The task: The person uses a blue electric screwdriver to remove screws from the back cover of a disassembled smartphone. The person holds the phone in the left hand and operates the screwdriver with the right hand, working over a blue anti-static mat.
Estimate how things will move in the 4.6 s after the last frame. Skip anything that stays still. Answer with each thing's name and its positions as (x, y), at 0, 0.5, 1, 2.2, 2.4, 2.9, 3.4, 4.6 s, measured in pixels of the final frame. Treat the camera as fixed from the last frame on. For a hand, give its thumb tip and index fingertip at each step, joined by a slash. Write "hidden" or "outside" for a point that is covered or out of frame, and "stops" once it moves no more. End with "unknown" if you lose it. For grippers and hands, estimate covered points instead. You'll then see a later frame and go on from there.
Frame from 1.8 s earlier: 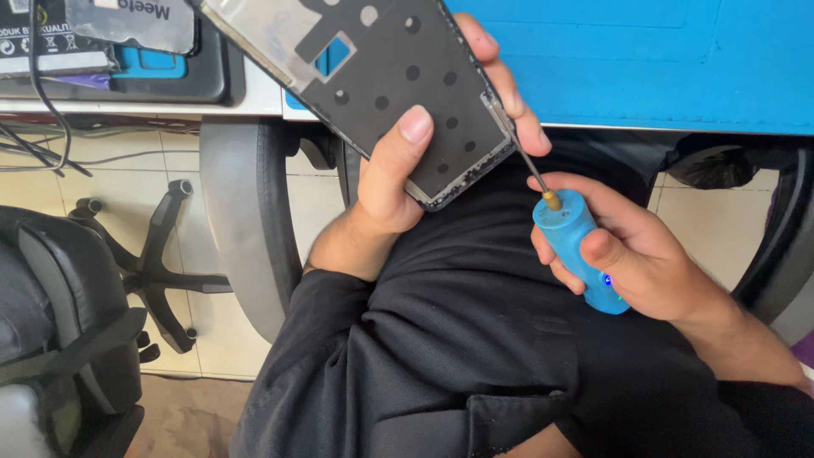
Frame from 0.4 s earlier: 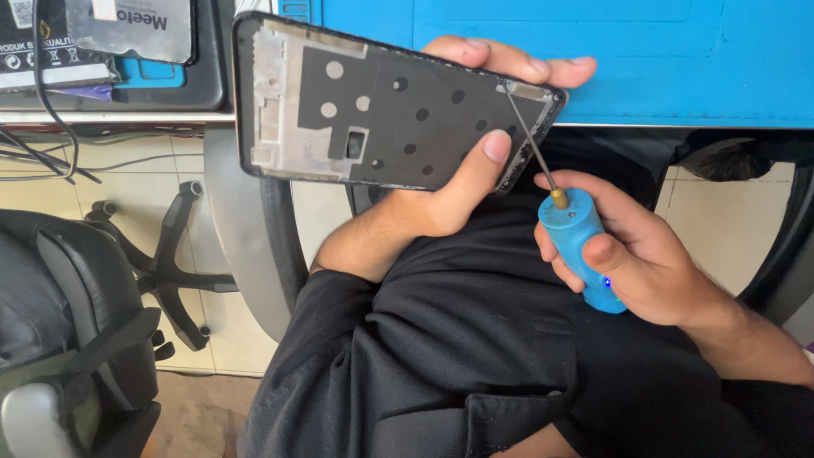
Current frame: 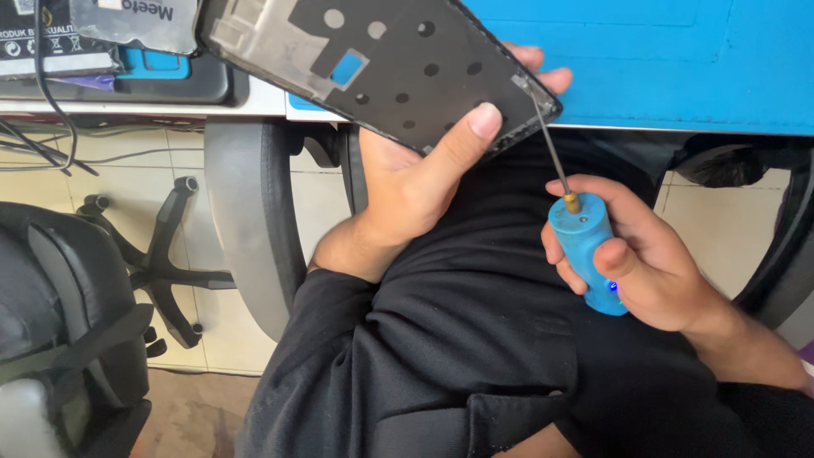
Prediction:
black smartphone frame: (379, 57) (363, 53) (387, 56) (384, 59) (380, 61) (435, 51) (602, 10) (525, 166)
blue electric screwdriver: (590, 251) (584, 251) (604, 244) (605, 216) (604, 214) (714, 138) outside outside
left hand: (489, 115)/(490, 56) (492, 104)/(496, 91) (499, 115)/(501, 100) (502, 109)/(503, 93) (500, 109)/(500, 88) (497, 116)/(534, 64) (674, 92)/(689, 50) (609, 123)/(605, 90)
right hand: (616, 248)/(553, 186) (599, 253)/(544, 189) (602, 254)/(562, 182) (570, 243)/(583, 157) (573, 244)/(585, 157) (730, 182)/(770, 74) (748, 84)/outside (629, 144)/(637, 92)

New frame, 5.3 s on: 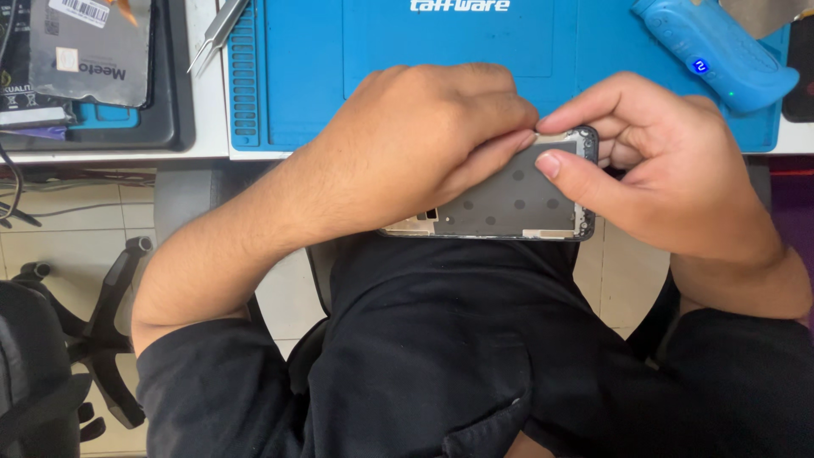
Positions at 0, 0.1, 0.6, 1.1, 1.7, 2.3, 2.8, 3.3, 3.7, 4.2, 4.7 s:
black smartphone frame: (468, 186) (468, 186) (478, 184) (474, 171) (473, 161) (473, 159) (475, 158) (483, 158) (493, 149) (446, 156) (445, 160)
blue electric screwdriver: (712, 51) (712, 51) (712, 51) (712, 51) (712, 51) (712, 51) (712, 51) (712, 51) (712, 51) (728, 18) (701, 175)
left hand: (526, 143)/(525, 125) (524, 145)/(526, 123) (513, 139)/(524, 112) (522, 132)/(525, 110) (485, 117)/(492, 97) (499, 110)/(497, 100) (499, 102)/(497, 87) unknown
right hand: (551, 161)/(551, 128) (551, 161)/(553, 127) (564, 156)/(565, 122) (558, 148)/(557, 114) (552, 112)/(544, 81) (549, 105)/(539, 79) (552, 109)/(542, 82) (559, 116)/(555, 87) (579, 109)/(583, 67) (717, 66)/(747, 22) (663, 212)/(659, 147)

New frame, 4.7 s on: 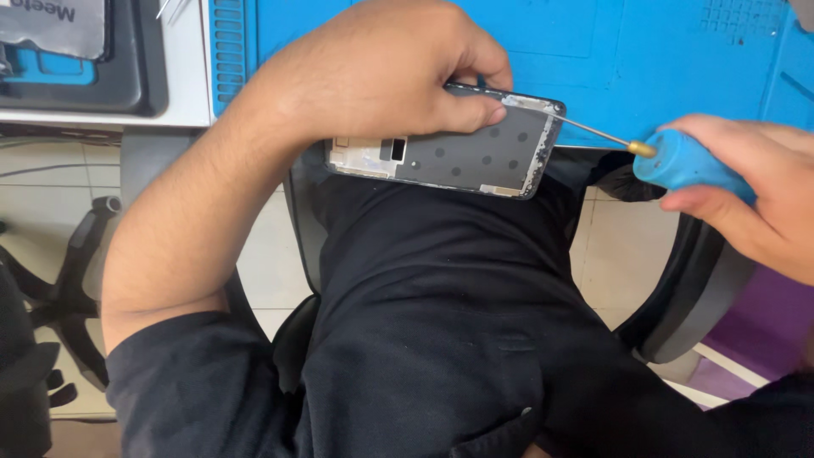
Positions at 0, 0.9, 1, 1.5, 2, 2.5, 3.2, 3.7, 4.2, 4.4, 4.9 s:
black smartphone frame: (443, 136) (454, 129) (453, 129) (453, 133) (454, 135) (455, 135) (451, 137) (451, 137) (447, 137) (450, 136) (444, 103)
blue electric screwdriver: (706, 168) (701, 146) (701, 143) (703, 139) (686, 136) (671, 133) (646, 122) (656, 121) (678, 127) (729, 114) (704, 116)
left hand: (499, 112)/(499, 98) (505, 105)/(504, 87) (505, 106)/(504, 86) (503, 112)/(505, 90) (505, 118)/(503, 92) (488, 157)/(499, 63) (486, 160)/(486, 75) (489, 161)/(489, 76) (487, 157)/(484, 78) (493, 127)/(494, 78) unknown
right hand: (662, 204)/(664, 135) (657, 189)/(667, 104) (655, 186)/(666, 100) (655, 187)/(669, 93) (636, 186)/(654, 88) (623, 181)/(647, 88) (615, 173)/(638, 79) (621, 165)/(642, 72) (648, 171)/(660, 81) (683, 144)/(704, 66) (655, 155)/(675, 70)

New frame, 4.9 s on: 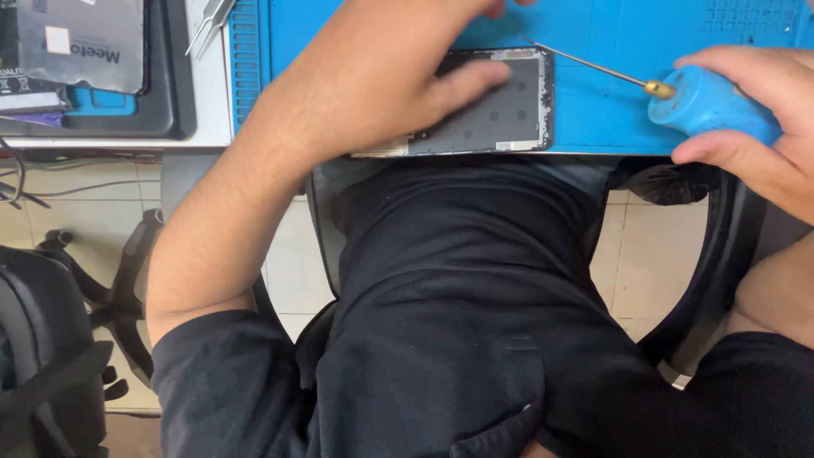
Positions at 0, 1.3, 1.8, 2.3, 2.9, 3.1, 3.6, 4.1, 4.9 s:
black smartphone frame: (450, 104) (450, 104) (450, 104) outside (441, 49) (441, 74) (445, 87) (451, 101) (457, 105)
blue electric screwdriver: (719, 109) (752, 67) (570, 102) (728, 56) (623, 249) (593, 267) (579, 266) (576, 262) (573, 261)
right hand: (676, 152)/(694, 61) (717, 81)/(728, 26) (519, 161)/(555, 54) (590, 118)/outside (659, 226)/(571, 189) (613, 255)/(546, 225) (599, 249)/(538, 220) (596, 254)/(539, 213) (597, 254)/(539, 212)

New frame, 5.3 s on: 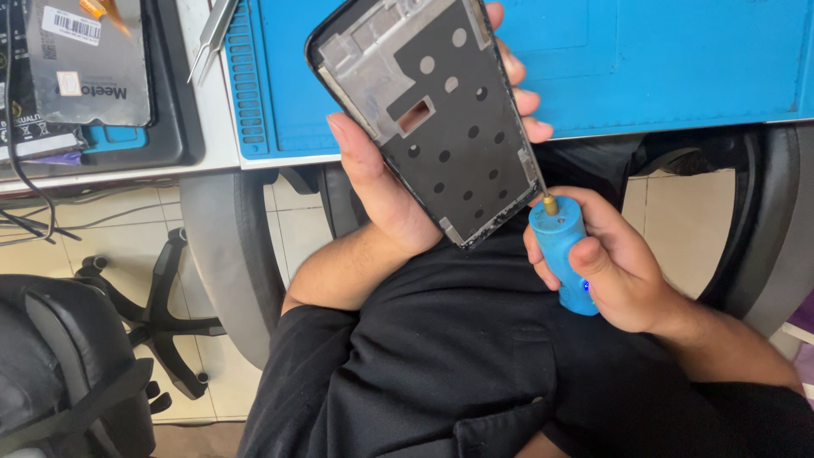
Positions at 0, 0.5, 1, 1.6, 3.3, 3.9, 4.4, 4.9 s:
black smartphone frame: (432, 117) (453, 128) (456, 130) (398, 112) (359, 104) (383, 112) (418, 126) (405, 125)
left hand: (319, 127)/(467, 42) (348, 136)/(490, 50) (351, 122)/(504, 70) (276, 120)/(443, 52) (225, 120)/(402, 57) (255, 125)/(427, 66) (303, 136)/(461, 60) (290, 157)/(442, 58)

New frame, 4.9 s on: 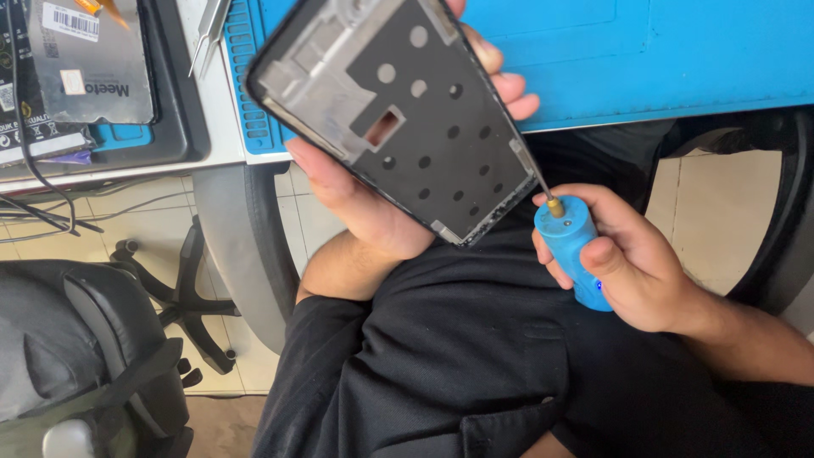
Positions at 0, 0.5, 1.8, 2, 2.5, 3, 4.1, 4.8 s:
black smartphone frame: (404, 114) (359, 111) (407, 126) (406, 126) (401, 125) (425, 137) (319, 112) (343, 120)
left hand: (281, 154)/(441, 42) (226, 153)/(385, 60) (289, 170)/(441, 54) (291, 169)/(442, 57) (282, 161)/(433, 57) (309, 168)/(461, 54) (183, 137)/(358, 56) (205, 143)/(378, 55)
right hand: (598, 249)/(541, 202) (592, 252)/(537, 204) (597, 251)/(542, 204) (596, 251)/(542, 205) (594, 250)/(540, 206) (597, 249)/(545, 205) (600, 264)/(540, 209) (578, 259)/(527, 212)

